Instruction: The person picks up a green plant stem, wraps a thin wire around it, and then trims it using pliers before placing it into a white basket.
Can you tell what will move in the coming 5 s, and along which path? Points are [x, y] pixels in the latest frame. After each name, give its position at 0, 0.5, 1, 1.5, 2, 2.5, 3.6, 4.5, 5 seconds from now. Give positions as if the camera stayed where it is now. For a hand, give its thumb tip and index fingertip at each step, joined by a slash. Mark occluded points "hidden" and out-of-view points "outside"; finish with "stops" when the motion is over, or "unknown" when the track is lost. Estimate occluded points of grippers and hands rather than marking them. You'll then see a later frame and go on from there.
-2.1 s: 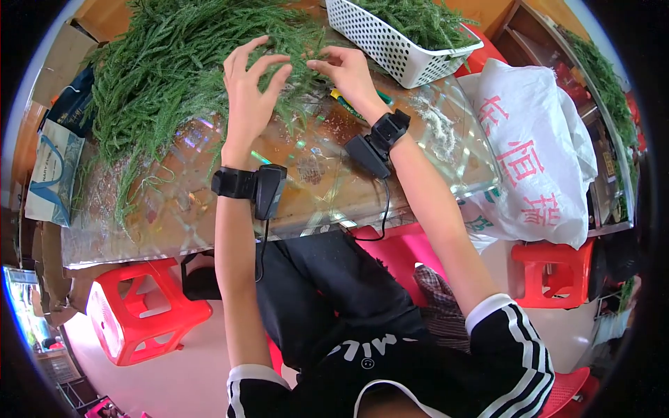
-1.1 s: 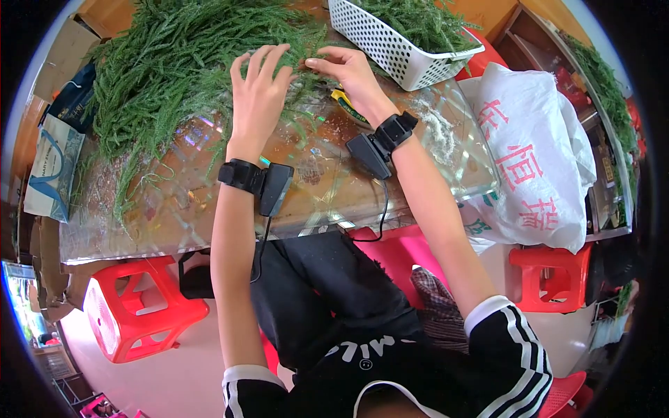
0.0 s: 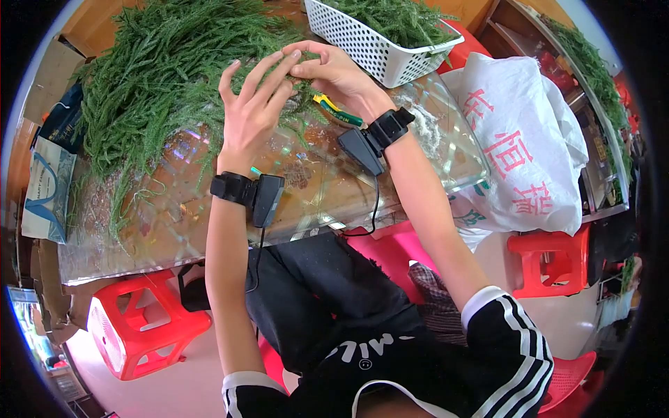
green plant sprig with thin wire: [295, 92] [281, 88] [281, 87] [292, 87] [281, 87] [280, 94] [281, 98] [291, 96] [295, 97]
left hand: [286, 90]/[287, 87] [269, 81]/[268, 79] [270, 84]/[269, 86] [277, 92]/[281, 90] [268, 86]/[269, 81] [266, 85]/[268, 83] [274, 87]/[271, 85] [269, 97]/[295, 75] [280, 95]/[299, 77]
right hand: [293, 67]/[284, 53] [290, 71]/[280, 63] [290, 73]/[288, 72] [294, 71]/[294, 68] [288, 72]/[293, 68] [279, 84]/[287, 66] [291, 89]/[283, 84] [300, 93]/[293, 88] [304, 88]/[293, 91]

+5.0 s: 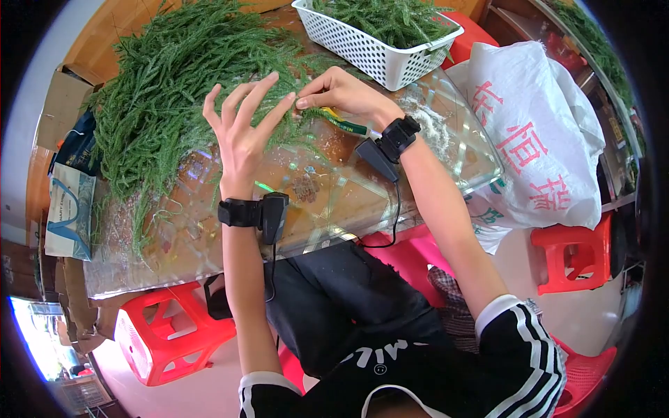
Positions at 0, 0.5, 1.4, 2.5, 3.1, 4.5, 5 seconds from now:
green plant sprig with thin wire: [292, 115] [288, 120] [271, 119] [280, 117] [287, 107] [279, 121] [280, 122]
left hand: [276, 115]/[291, 96] [282, 120]/[274, 115] [267, 97]/[276, 105] [269, 115]/[265, 103] [281, 112]/[274, 108] [263, 121]/[267, 104] [265, 126]/[273, 107]
right hand: [299, 105]/[291, 108] [294, 111]/[289, 105] [285, 112]/[281, 107] [288, 111]/[293, 102] [301, 99]/[297, 83] [287, 114]/[283, 112] [288, 119]/[287, 114]

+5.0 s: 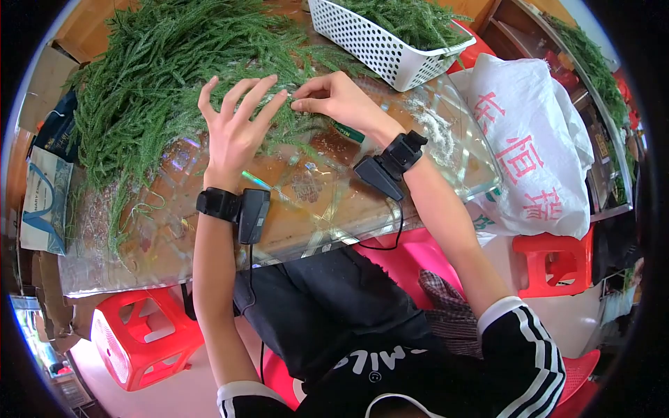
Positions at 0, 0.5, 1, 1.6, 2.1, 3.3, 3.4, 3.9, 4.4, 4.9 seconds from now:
green plant sprig with thin wire: [286, 112] [278, 99] [272, 111] [280, 85] [283, 91] [291, 119] [289, 119] [289, 120] [281, 111] [276, 117]
left hand: [269, 114]/[282, 94] [273, 106]/[272, 94] [268, 97]/[274, 109] [277, 100]/[268, 101] [279, 99]/[270, 95] [270, 103]/[272, 97] [270, 109]/[278, 96] [277, 111]/[285, 98] [266, 106]/[269, 97] [269, 98]/[278, 103]
right hand: [296, 109]/[293, 104] [290, 100]/[288, 92] [292, 101]/[282, 97] [304, 90]/[301, 71] [298, 94]/[293, 79] [293, 100]/[287, 104] [294, 101]/[289, 106] [298, 111]/[293, 108] [291, 102]/[287, 93] [304, 111]/[292, 106]

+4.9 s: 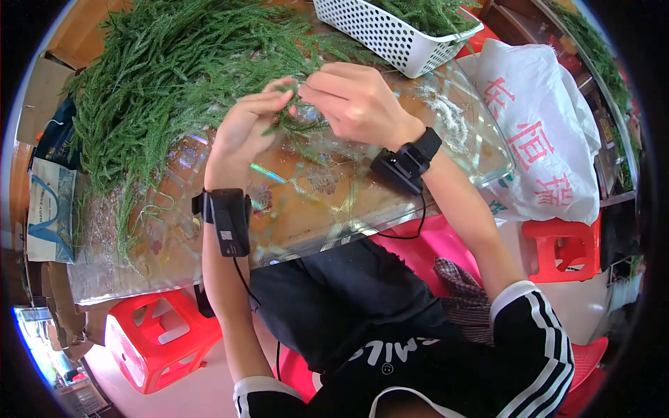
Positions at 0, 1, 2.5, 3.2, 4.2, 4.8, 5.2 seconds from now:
green plant sprig with thin wire: [290, 108] [283, 73] [295, 106] [302, 112] [317, 120] [303, 106] [277, 107]
left hand: [280, 88]/[290, 93] [277, 88]/[267, 79] [280, 99]/[272, 91] [285, 102]/[289, 91] [302, 113]/[304, 105] [283, 99]/[287, 88] [277, 93]/[274, 90]
right hand: [319, 100]/[307, 96] [309, 75]/[294, 62] [297, 97]/[293, 101] [306, 95]/[306, 97] [313, 105]/[327, 108] [309, 87]/[307, 95] [293, 97]/[287, 101]

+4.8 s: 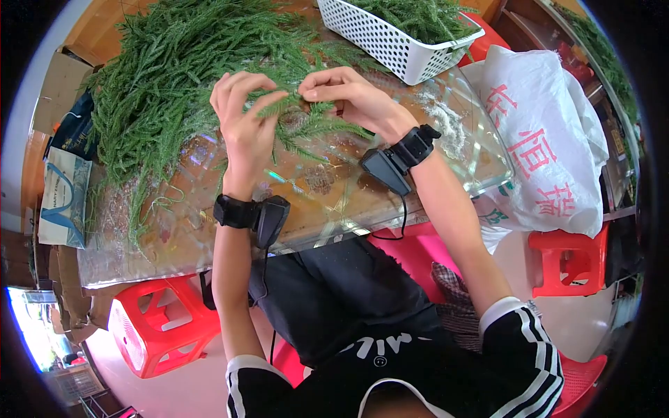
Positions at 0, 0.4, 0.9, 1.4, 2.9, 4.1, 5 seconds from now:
green plant sprig with thin wire: [298, 113] [277, 112] [259, 113] [271, 88] [263, 90] [241, 92] [256, 92]
pliers with yellow and green handles: [377, 104] [377, 104] [377, 104] [377, 104] [377, 104] [337, 36] [301, 61]
left hand: [281, 106]/[284, 96] [277, 100]/[275, 97] [258, 89]/[264, 93] [258, 91]/[249, 90] [256, 92]/[248, 85] [220, 91]/[212, 93] [243, 104]/[241, 101]
right hand: [303, 96]/[302, 103] [291, 104]/[287, 107] [271, 102]/[277, 104] [313, 75]/[320, 68] [421, 252]/[427, 254] [349, 47]/[338, 51] [304, 105]/[289, 59]

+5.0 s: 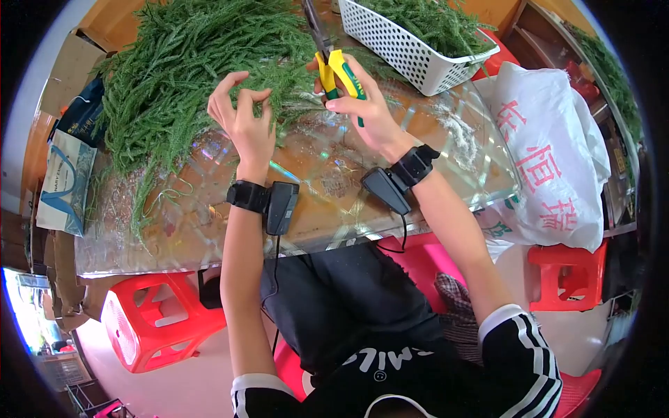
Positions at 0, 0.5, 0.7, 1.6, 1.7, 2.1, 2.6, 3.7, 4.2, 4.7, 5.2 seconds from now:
green plant sprig with thin wire: [280, 89] [275, 91] [276, 89] [250, 97] [248, 98] [267, 102] [275, 111] [272, 126] [274, 123] [278, 114] [278, 114]
pliers with yellow and green handles: [329, 63] [319, 71] [333, 64] [307, 86] [306, 86] [305, 85] [306, 93] [308, 102] [309, 102] [313, 96] [311, 94]
left hand: [265, 100]/[265, 96] [268, 98]/[258, 101] [256, 93]/[248, 95] [233, 96]/[235, 85] [235, 96]/[238, 86] [254, 105]/[251, 91] [262, 100]/[262, 88] [272, 85]/[281, 85] [269, 87]/[283, 91] [252, 86]/[281, 75] [260, 86]/[277, 72]
right hand: [330, 106]/[318, 59] [336, 118]/[306, 71] [335, 110]/[326, 57] [328, 117]/[317, 74] [327, 118]/[315, 74] [328, 114]/[316, 72] [332, 109]/[316, 77] [333, 110]/[321, 83] [339, 106]/[321, 85] [341, 112]/[327, 82] [336, 112]/[321, 82]

